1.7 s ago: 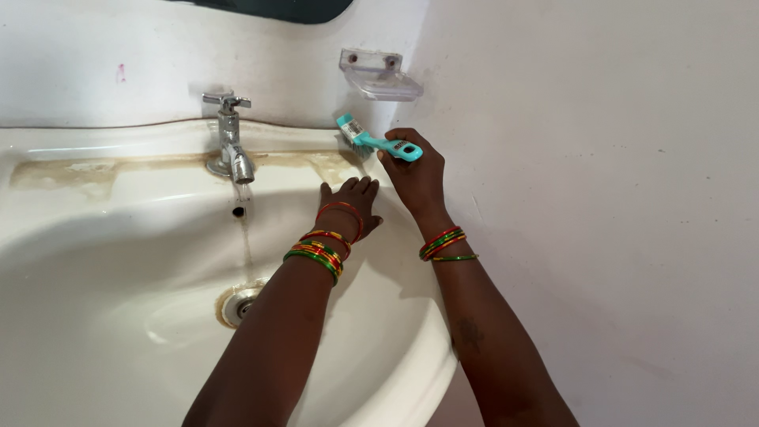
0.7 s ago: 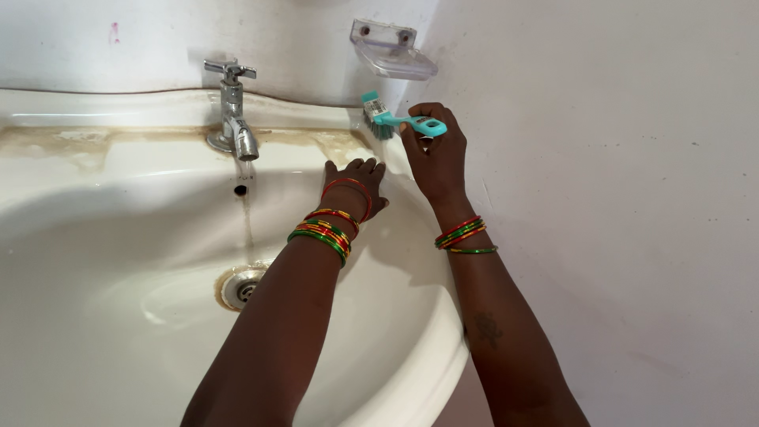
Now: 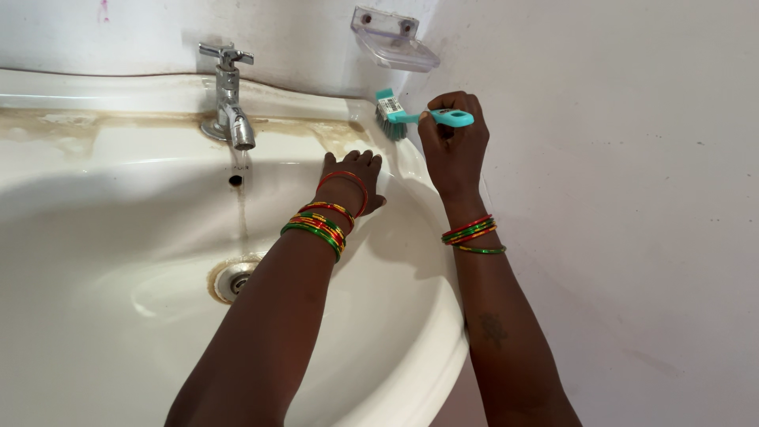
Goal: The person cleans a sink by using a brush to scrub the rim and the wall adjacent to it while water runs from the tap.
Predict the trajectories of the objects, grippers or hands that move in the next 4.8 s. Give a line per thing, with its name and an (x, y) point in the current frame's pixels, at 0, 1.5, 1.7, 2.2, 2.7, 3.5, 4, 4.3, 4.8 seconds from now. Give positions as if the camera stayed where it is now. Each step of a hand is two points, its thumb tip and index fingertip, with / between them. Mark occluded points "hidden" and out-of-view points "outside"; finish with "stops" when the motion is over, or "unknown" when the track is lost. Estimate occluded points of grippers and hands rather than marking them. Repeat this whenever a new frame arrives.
turquoise scrub brush: (416, 117) (432, 112) (441, 115) (463, 124) (439, 111) (435, 108) (425, 108) (441, 118) (438, 117)
right hand: (426, 113)/(434, 113) (448, 104)/(460, 109) (461, 106)/(471, 110) (491, 114)/(504, 111) (470, 103)/(474, 106) (472, 104)/(484, 105) (445, 111)/(459, 106) (467, 111)/(478, 104) (455, 100)/(467, 97)

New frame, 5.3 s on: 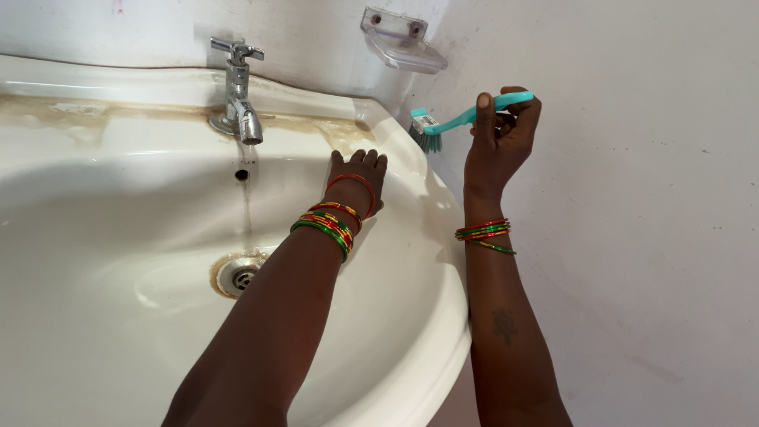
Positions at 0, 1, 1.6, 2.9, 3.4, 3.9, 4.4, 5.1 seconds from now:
turquoise scrub brush: (465, 117) (473, 138) (487, 148) (476, 146) (465, 141) (434, 129) (398, 122) (403, 121)
left hand: (378, 203)/(380, 156) (374, 203)/(380, 158) (370, 200)/(380, 158) (365, 204)/(380, 160) (363, 204)/(380, 160) (363, 203)/(381, 157) stops
right hand: (484, 93)/(498, 98) (484, 97)/(490, 116) (518, 110)/(515, 121) (500, 111)/(503, 121) (496, 112)/(500, 115) (446, 109)/(455, 100) (411, 118)/(420, 106) (425, 119)/(432, 103)

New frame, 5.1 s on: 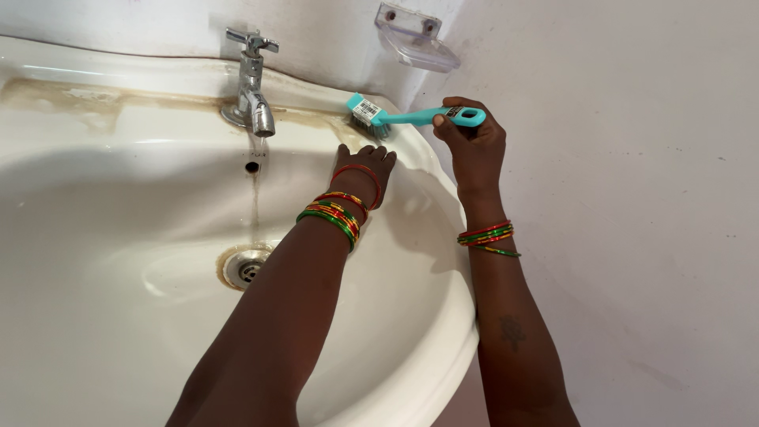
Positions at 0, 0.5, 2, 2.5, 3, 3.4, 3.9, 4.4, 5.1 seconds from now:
turquoise scrub brush: (414, 117) (409, 117) (354, 128) (345, 125) (368, 121) (358, 114) (345, 109) (338, 108) (353, 111)
right hand: (437, 116)/(444, 100) (440, 113)/(445, 100) (405, 139)/(407, 131) (390, 153)/(394, 130) (415, 143)/(417, 134) (402, 144)/(409, 131) (392, 139)/(399, 123) (387, 138)/(393, 125) (401, 136)/(406, 126)

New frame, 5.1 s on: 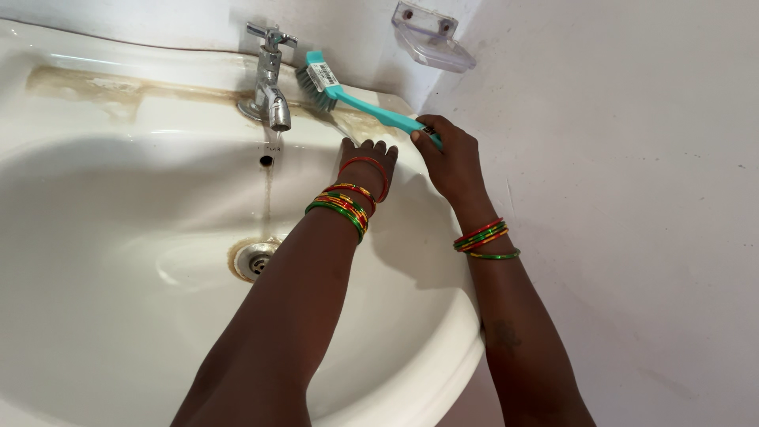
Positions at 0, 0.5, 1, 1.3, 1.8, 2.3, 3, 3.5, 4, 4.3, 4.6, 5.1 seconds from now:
turquoise scrub brush: (368, 108) (423, 116) (393, 113) (425, 117) (415, 115) (390, 116) (400, 121) (372, 112) (366, 113) (373, 116) (378, 112) (382, 118)
left hand: (373, 192)/(391, 147) (374, 188)/(389, 149) (374, 188)/(390, 147) (374, 189)/(389, 147) (369, 182)/(377, 149) (362, 184)/(362, 143) (373, 203)/(376, 158) (371, 205)/(380, 153) (371, 207)/(381, 156) (375, 208)/(382, 156) (373, 205)/(381, 153) (376, 212)/(381, 161)
right hand: (415, 135)/(420, 125) (455, 135)/(462, 130) (433, 133)/(439, 128) (457, 135)/(463, 132) (451, 135)/(455, 132) (435, 136)/(440, 129) (446, 138)/(450, 126) (416, 134)/(420, 115) (417, 138)/(420, 116) (423, 135)/(426, 120) (423, 130)/(429, 113) (423, 115)/(437, 112)

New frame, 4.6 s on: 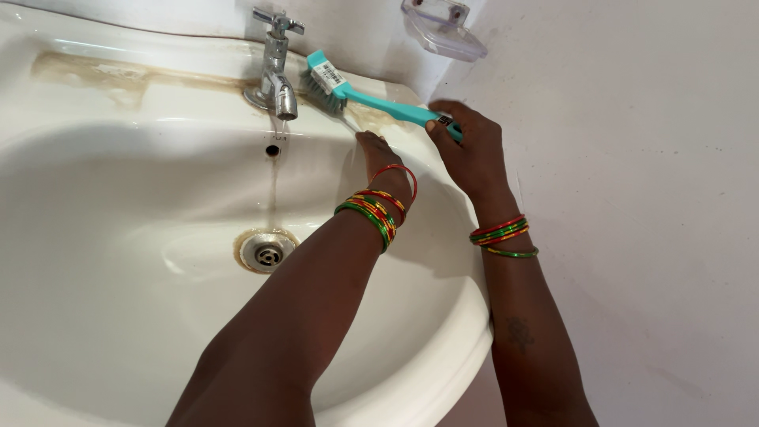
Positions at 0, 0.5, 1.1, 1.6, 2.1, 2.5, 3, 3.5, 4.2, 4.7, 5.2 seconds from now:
turquoise scrub brush: (381, 104) (385, 110) (362, 108) (371, 108) (366, 106) (388, 101) (407, 102) (415, 106) (424, 107) stops
left hand: (377, 199)/(384, 146) (380, 206)/(384, 154) (378, 201)/(384, 151) (379, 199)/(383, 150) (379, 197)/(383, 149) (381, 196)/(381, 156) (356, 170)/(357, 139) (350, 157)/(348, 133) (337, 160)/(339, 149) (342, 163)/(345, 143) (342, 162)/(345, 145)
right hand: (427, 122)/(433, 106) (427, 107)/(441, 104) (413, 120)/(402, 103) (421, 103)/(414, 95) (414, 103)/(408, 94) (435, 95)/(428, 88) (446, 92)/(441, 89) (460, 92)/(449, 92) (460, 96)/(450, 92) (452, 94)/(447, 90) (454, 96)/(450, 89)

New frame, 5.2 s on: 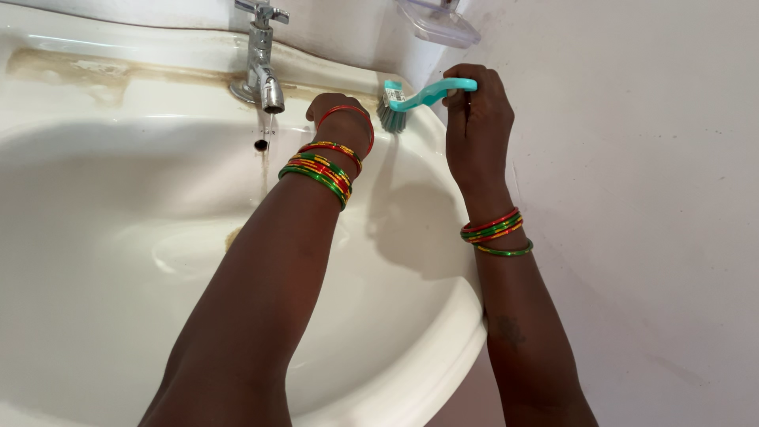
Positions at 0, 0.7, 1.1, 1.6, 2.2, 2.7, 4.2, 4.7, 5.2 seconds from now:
turquoise scrub brush: (425, 96) (445, 103) (433, 100) (457, 111) (473, 114) (447, 105) (423, 99) (408, 95) (413, 93)
right hand: (455, 85)/(450, 78) (482, 90)/(475, 86) (473, 94)/(463, 85) (499, 95)/(491, 97) (522, 105)/(515, 101) (490, 97)/(480, 93) (455, 99)/(443, 93) (456, 91)/(446, 82) (444, 86)/(450, 80)

